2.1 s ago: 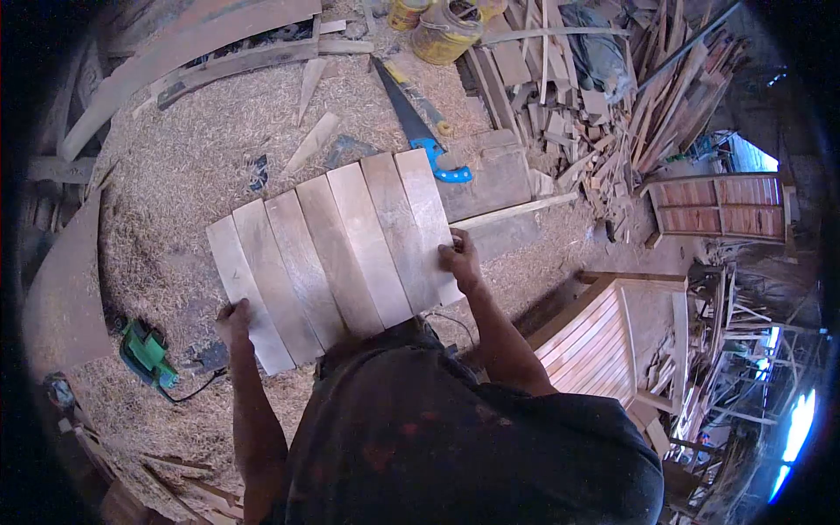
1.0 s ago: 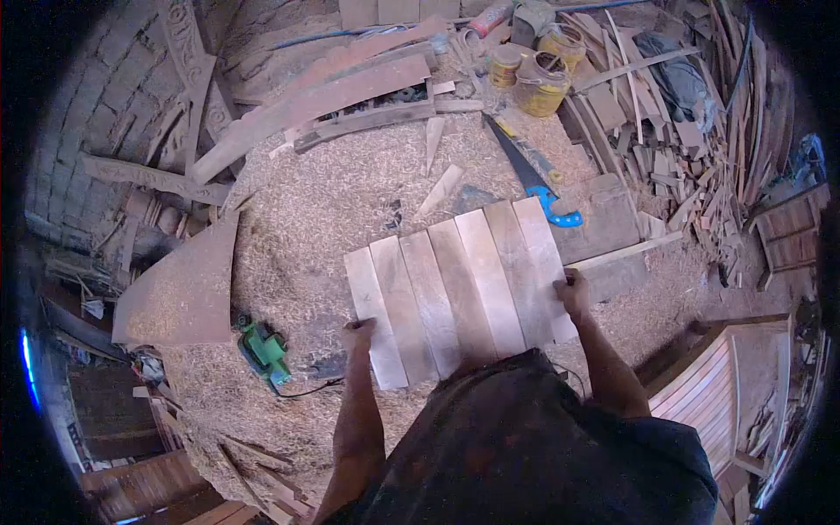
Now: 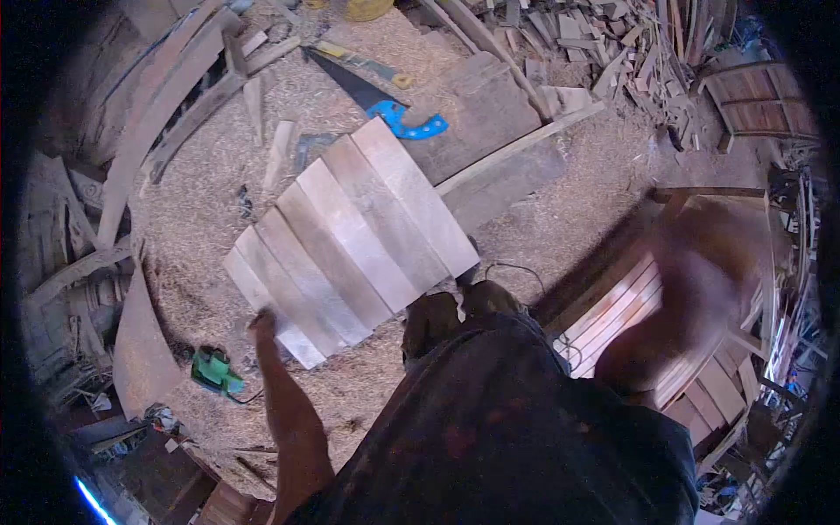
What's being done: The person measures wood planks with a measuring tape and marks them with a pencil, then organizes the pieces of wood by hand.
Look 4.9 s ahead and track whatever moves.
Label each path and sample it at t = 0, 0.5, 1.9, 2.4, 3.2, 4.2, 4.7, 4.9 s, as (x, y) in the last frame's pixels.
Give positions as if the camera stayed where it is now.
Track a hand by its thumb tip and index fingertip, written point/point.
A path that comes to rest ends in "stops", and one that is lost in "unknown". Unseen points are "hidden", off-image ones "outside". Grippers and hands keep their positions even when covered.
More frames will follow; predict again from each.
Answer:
stack of three short wood planks: (294, 286) (286, 289) (291, 287) (304, 281) (271, 288) (200, 266) stops
yellow pencil: hidden (447, 197) (551, 268) (558, 268) (568, 269) hidden hidden hidden
left hand: (270, 311)/(269, 309) (265, 312)/(267, 320) (294, 304)/(282, 308) (311, 300)/(303, 297) (286, 303)/(282, 299) (307, 272)/(292, 281) (357, 264)/(350, 273) (374, 264)/(371, 258)
right hand: (593, 222)/(580, 176) (467, 222)/(455, 200) (558, 269)/(552, 265) (574, 286)/(570, 283) (570, 275)/(568, 269) (549, 301)/(546, 298) (560, 304)/(562, 300) (564, 295)/(562, 296)

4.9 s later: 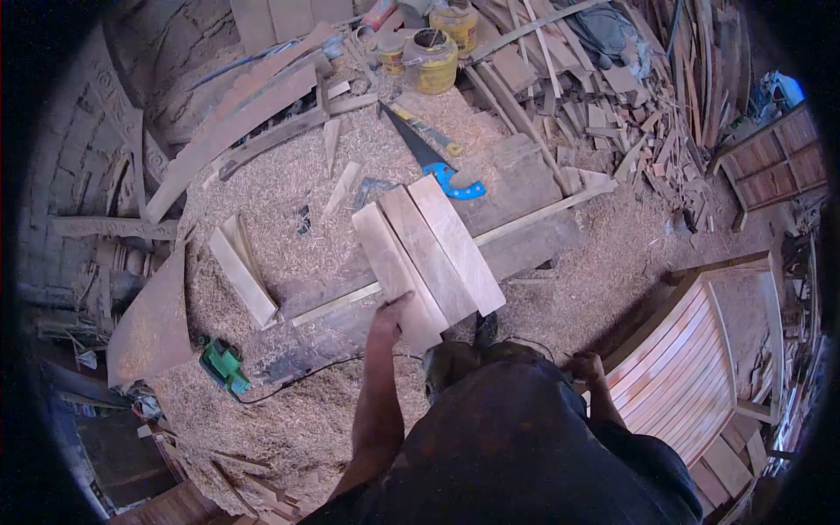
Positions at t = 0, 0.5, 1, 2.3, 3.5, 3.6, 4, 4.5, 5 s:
stack of four short wood planks: (423, 262) (433, 255) (441, 254) (263, 237) (263, 222) stops
yellow pencil: hidden hidden hidden (543, 359) (502, 348) (496, 352) (492, 357) (493, 310) (472, 268)
tape measure with green blade: (303, 219) (303, 219) (303, 219) (303, 219) (303, 219) (303, 219) (298, 209) (311, 230) (452, 285)
left hand: (408, 295)/(405, 292) (441, 277)/(430, 276) (452, 278)/(457, 272) (259, 246)/(268, 247) (306, 236)/(307, 206) (307, 238)/(308, 203) (305, 221)/(295, 197) (296, 215)/(313, 215) (469, 305)/(466, 268)
right hand: (572, 356)/(570, 358) (579, 354)/(575, 353) (594, 363)/(588, 360) (554, 352)/(548, 358) (496, 345)/(484, 346) (495, 349)/(482, 351) (496, 352)/(483, 353) (476, 306)/(471, 303) (456, 285)/(456, 280)

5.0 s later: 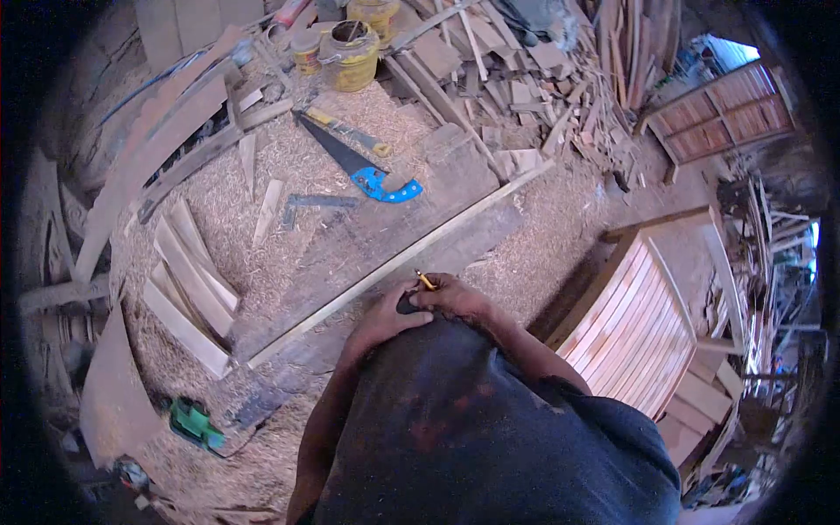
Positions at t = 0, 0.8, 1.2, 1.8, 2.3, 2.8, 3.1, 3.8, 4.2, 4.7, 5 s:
yellow pencil: (425, 281) (563, 160) (558, 157) (546, 164) (507, 188) (512, 208) (454, 259) hidden hidden hidden hidden
tape measure with green blade: (408, 303) (355, 285) (353, 287) (323, 305) (280, 345) stops
left hand: (431, 322)/(417, 280) (367, 294)/(353, 274) (365, 285)/(356, 277) (336, 308)/(330, 298) (290, 343)/(284, 335) stops
right hand: (412, 302)/(410, 295) (549, 161)/(546, 161) (547, 158)/(545, 159) (530, 167)/(529, 165) (497, 194)/(499, 196) (500, 206)/(498, 205) (440, 269)/(428, 275) outside outside outside outside

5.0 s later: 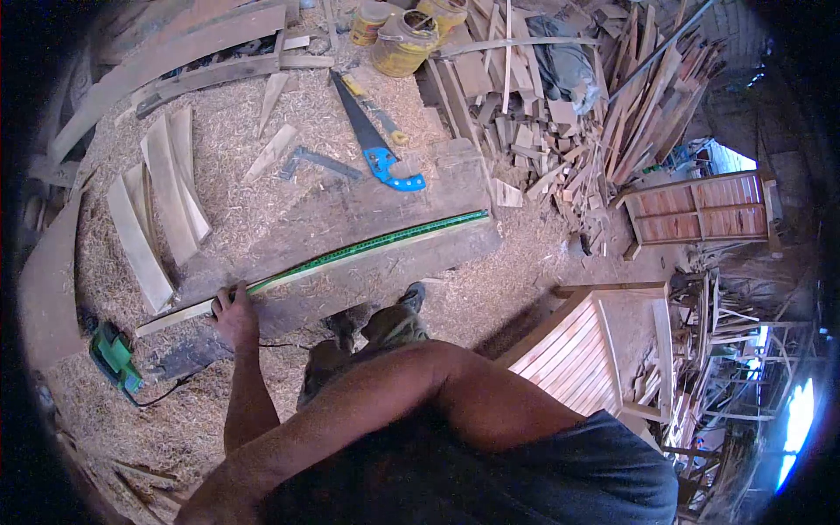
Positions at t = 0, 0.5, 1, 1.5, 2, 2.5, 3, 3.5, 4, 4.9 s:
yellow pencil: hidden hidden (266, 421) (253, 463) (248, 446) (364, 298) (437, 319) (497, 269) (511, 245) (495, 222)
right hand: outside outside (253, 447)/(226, 434) (239, 488)/(227, 487) (226, 463)/(220, 460) (377, 324)/(375, 312) (437, 316)/(431, 319) (483, 265)/(481, 269) (499, 240)/(498, 236) (495, 220)/(490, 218)

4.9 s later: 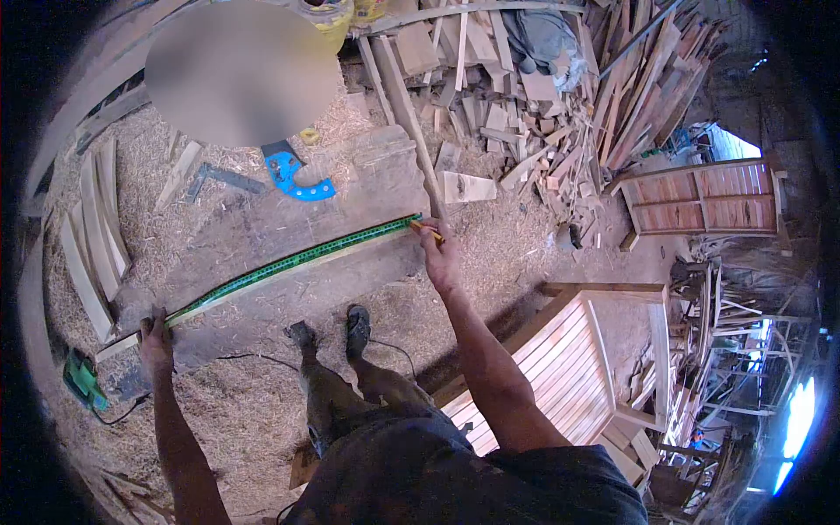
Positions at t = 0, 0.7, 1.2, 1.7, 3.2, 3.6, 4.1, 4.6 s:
yellow pencil: (427, 231) (397, 247) (375, 258) (354, 263) (309, 275) (295, 280) (286, 280) (267, 285)
right hand: (425, 229)/(420, 226) (389, 244)/(390, 247) (367, 257)/(366, 254) (344, 272)/(340, 251) (309, 304)/(297, 266) (297, 312)/(285, 277) (289, 311)/(274, 275) (276, 321)/(258, 286)

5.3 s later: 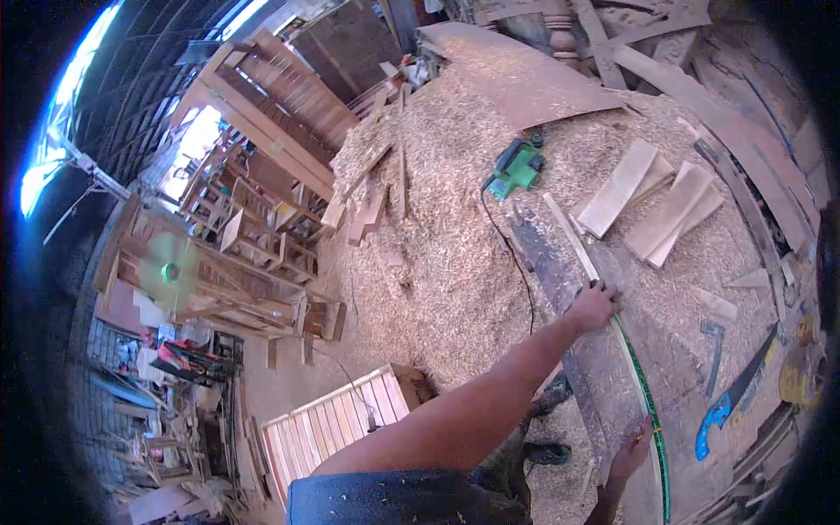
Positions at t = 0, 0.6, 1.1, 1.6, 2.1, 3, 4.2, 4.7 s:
right hand: (636, 430)/(646, 418) (640, 429)/(650, 416) (640, 428)/(647, 417) (643, 426)/(649, 416) (642, 426)/(650, 415) (652, 435)/(660, 429) (644, 434)/(654, 424) (644, 433)/(654, 423)

